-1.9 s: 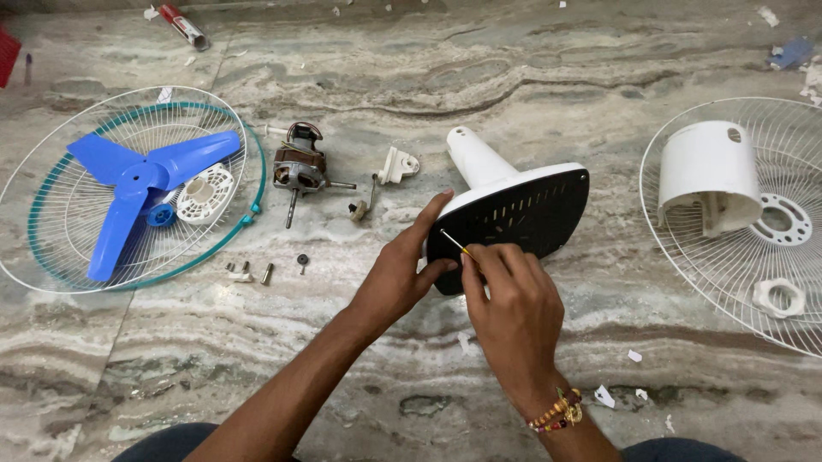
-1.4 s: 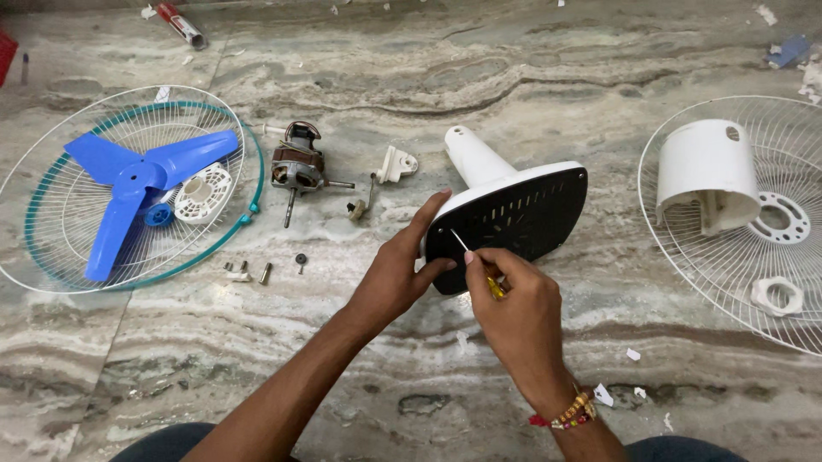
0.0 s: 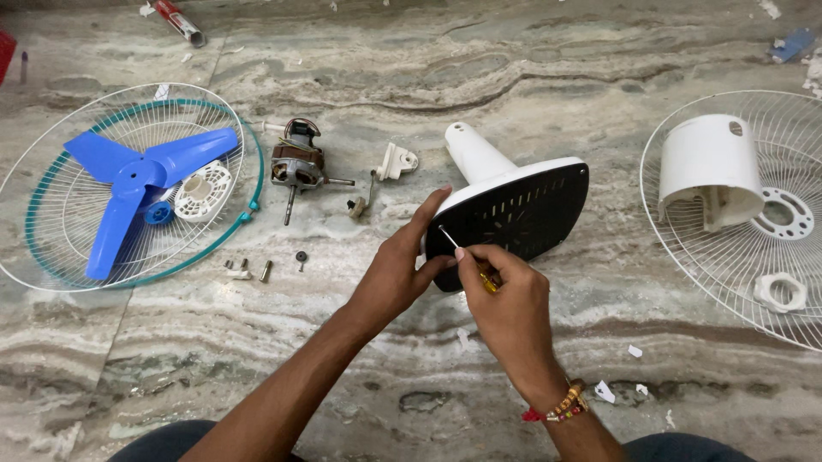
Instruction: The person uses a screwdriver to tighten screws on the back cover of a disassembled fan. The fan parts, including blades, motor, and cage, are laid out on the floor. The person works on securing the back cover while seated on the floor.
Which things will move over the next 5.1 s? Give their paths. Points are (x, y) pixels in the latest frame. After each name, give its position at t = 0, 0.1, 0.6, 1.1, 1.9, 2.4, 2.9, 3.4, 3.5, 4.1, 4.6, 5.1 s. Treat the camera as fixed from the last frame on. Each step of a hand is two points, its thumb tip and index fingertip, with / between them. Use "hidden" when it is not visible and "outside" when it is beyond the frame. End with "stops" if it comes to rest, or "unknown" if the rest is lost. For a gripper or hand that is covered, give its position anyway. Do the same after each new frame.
yellow-handled screwdriver: (477, 266) (470, 259) (484, 260) (475, 263) (467, 255) (493, 255) (502, 229) (501, 220) (508, 218) (471, 256) (469, 257) (458, 247)
right hand: (460, 256)/(463, 255) (460, 257)/(466, 247) (472, 260)/(476, 242) (466, 259)/(468, 258) (466, 262)/(473, 255) (481, 252)/(487, 250) (501, 238)/(502, 229) (501, 228)/(499, 218) (508, 225)/(505, 214) (464, 262)/(467, 248) (464, 262)/(466, 251) (463, 259)/(464, 242)

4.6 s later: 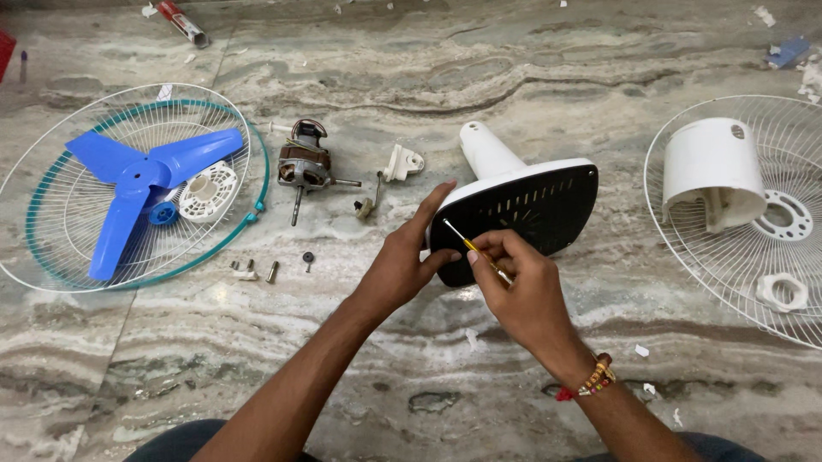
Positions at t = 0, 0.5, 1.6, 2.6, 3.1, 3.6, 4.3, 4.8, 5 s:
right hand: (474, 259)/(476, 248) (474, 255)/(475, 239) (483, 250)/(461, 263) (471, 263)/(474, 239) (472, 255)/(463, 255) (471, 252)/(457, 258) (476, 252)/(461, 259) (468, 256)/(471, 240) (472, 259)/(475, 235)

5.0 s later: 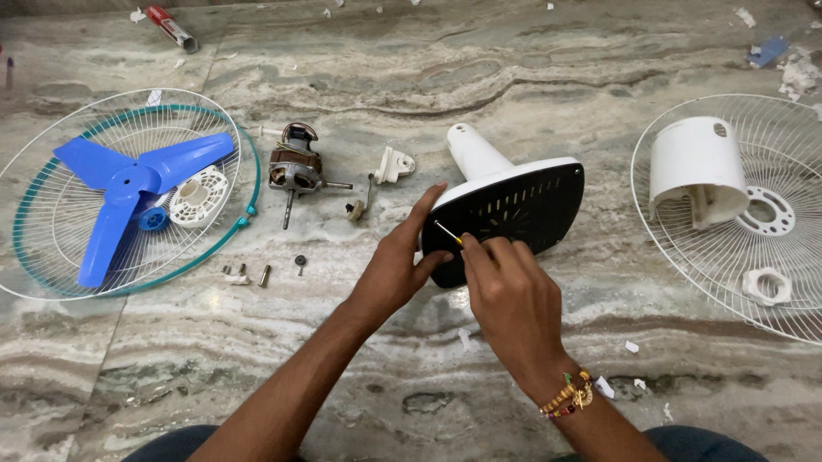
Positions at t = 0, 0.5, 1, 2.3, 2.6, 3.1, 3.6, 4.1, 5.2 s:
yellow-handled screwdriver: (462, 244) (474, 255) (465, 248) (472, 255) stops
right hand: (465, 261)/(468, 237) (470, 254)/(468, 251) (466, 247)/(457, 256) (467, 252)/(467, 250) (467, 249)/(469, 246) (464, 255)/(466, 253) (464, 252)/(472, 243) (467, 259)/(470, 251) (465, 251)/(465, 251)

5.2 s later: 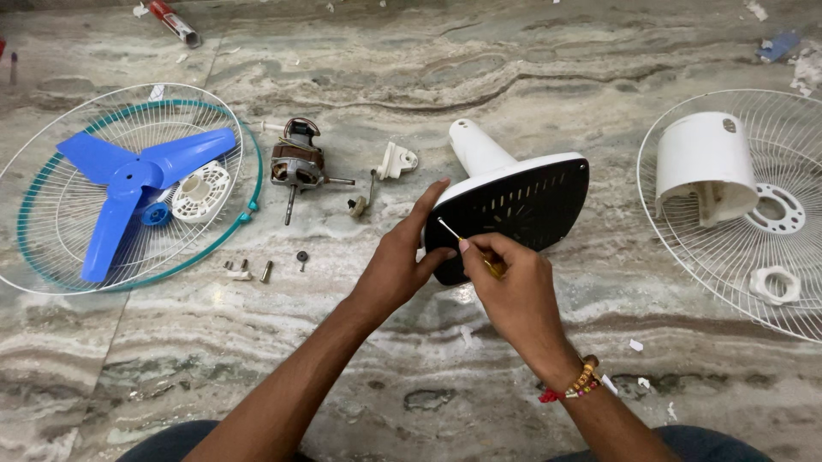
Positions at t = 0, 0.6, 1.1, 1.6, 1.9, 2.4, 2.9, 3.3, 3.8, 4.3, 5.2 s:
right hand: (465, 247)/(465, 248) (465, 252)/(465, 234) (464, 253)/(468, 243) (463, 247)/(466, 242) (465, 248)/(469, 237) (480, 259)/(468, 233) (465, 249)/(469, 245) (463, 247)/(469, 244) (466, 248)/(470, 246) (463, 247)/(467, 246) (474, 258)/(466, 240)

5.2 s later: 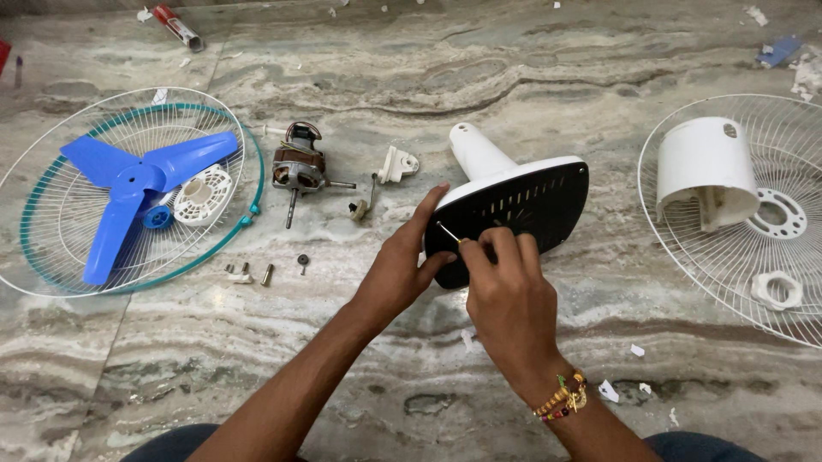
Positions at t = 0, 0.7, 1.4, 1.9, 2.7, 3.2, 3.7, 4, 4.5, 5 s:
yellow-handled screwdriver: (467, 246) (474, 255) (473, 254) (470, 246) (477, 253) (476, 256) (471, 249) (469, 252) (482, 255) (477, 257)
right hand: (475, 261)/(467, 244) (468, 251)/(469, 248) (463, 246)/(468, 239) (481, 258)/(464, 233) (469, 252)/(469, 249) (463, 251)/(468, 242) (475, 254)/(471, 236) (463, 260)/(468, 245) (471, 250)/(476, 243) (468, 255)/(473, 249)

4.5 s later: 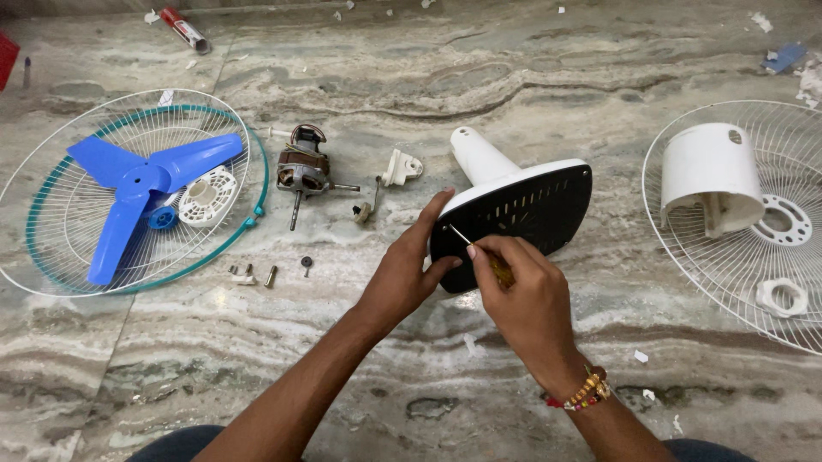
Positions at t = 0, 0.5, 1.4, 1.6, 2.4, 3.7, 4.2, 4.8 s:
yellow-handled screwdriver: (484, 257) (479, 259) (464, 248) (469, 256) (474, 263) (479, 248) (541, 302) (534, 347)
right hand: (473, 252)/(478, 245) (471, 257)/(475, 251) (465, 257)/(469, 248) (468, 263)/(462, 243) (460, 256)/(467, 252) (482, 259)/(478, 236) (527, 301)/(537, 297) (519, 308)/(537, 302)

